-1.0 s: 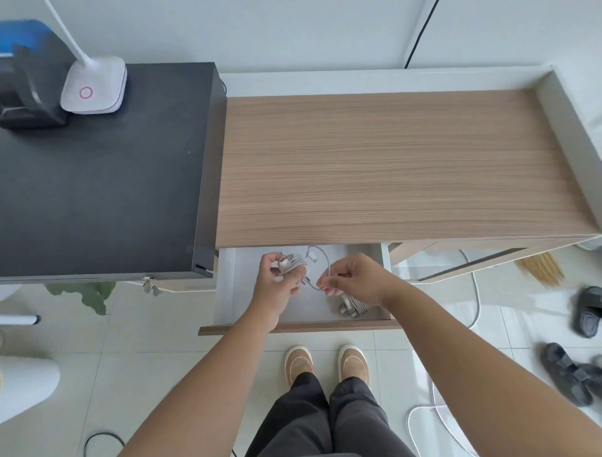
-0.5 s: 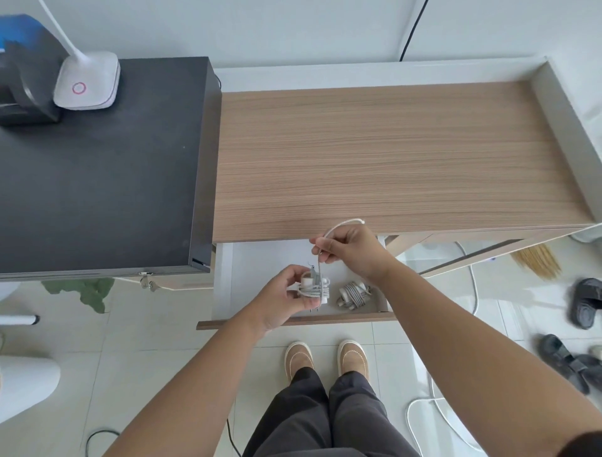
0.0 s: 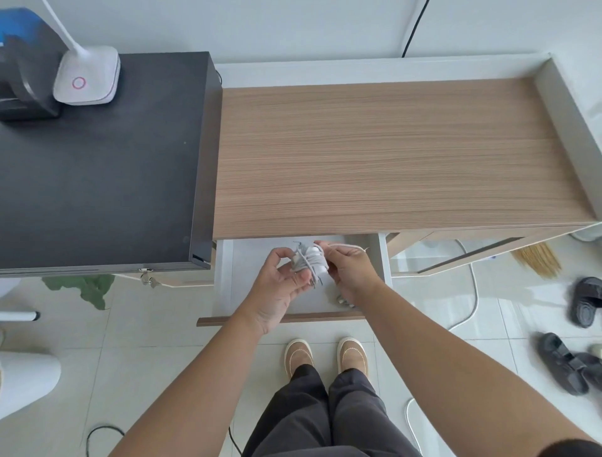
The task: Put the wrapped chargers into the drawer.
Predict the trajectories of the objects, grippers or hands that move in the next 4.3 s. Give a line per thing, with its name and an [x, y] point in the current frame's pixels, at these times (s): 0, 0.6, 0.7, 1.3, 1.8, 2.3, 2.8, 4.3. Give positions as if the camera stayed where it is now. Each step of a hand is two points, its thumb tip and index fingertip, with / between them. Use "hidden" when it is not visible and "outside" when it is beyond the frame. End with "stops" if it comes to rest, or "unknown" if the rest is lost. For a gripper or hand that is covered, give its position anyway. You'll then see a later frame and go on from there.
white charger with wrapped cable: [311, 261] [309, 248] [306, 245] [302, 247] [298, 252] [294, 256] [301, 251] [304, 263]
left hand: [311, 276]/[298, 259] [304, 247]/[311, 241] [302, 246]/[308, 239] [315, 260]/[300, 234] [307, 254]/[301, 235] [298, 249]/[300, 234] [309, 250]/[306, 233] [308, 256]/[304, 247]
right hand: [318, 250]/[312, 251] [328, 256]/[324, 256] [327, 262]/[323, 261] [319, 257]/[325, 249] [321, 257]/[317, 251] [312, 262]/[309, 261] [315, 256]/[315, 254] [335, 267]/[338, 250]

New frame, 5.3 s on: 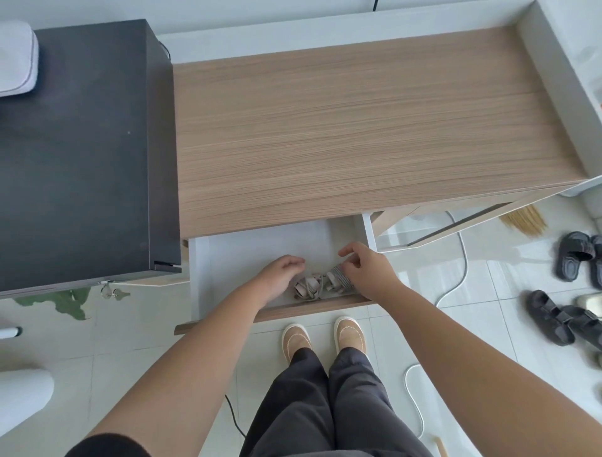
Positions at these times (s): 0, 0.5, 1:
white drawer with wooden front: [282, 269] [281, 272] [278, 252]
left hand: [304, 264]/[307, 262] [276, 324]/[265, 271] [272, 276]/[254, 221]
right hand: [352, 263]/[341, 256] [343, 316]/[349, 298] [340, 268]/[349, 227]

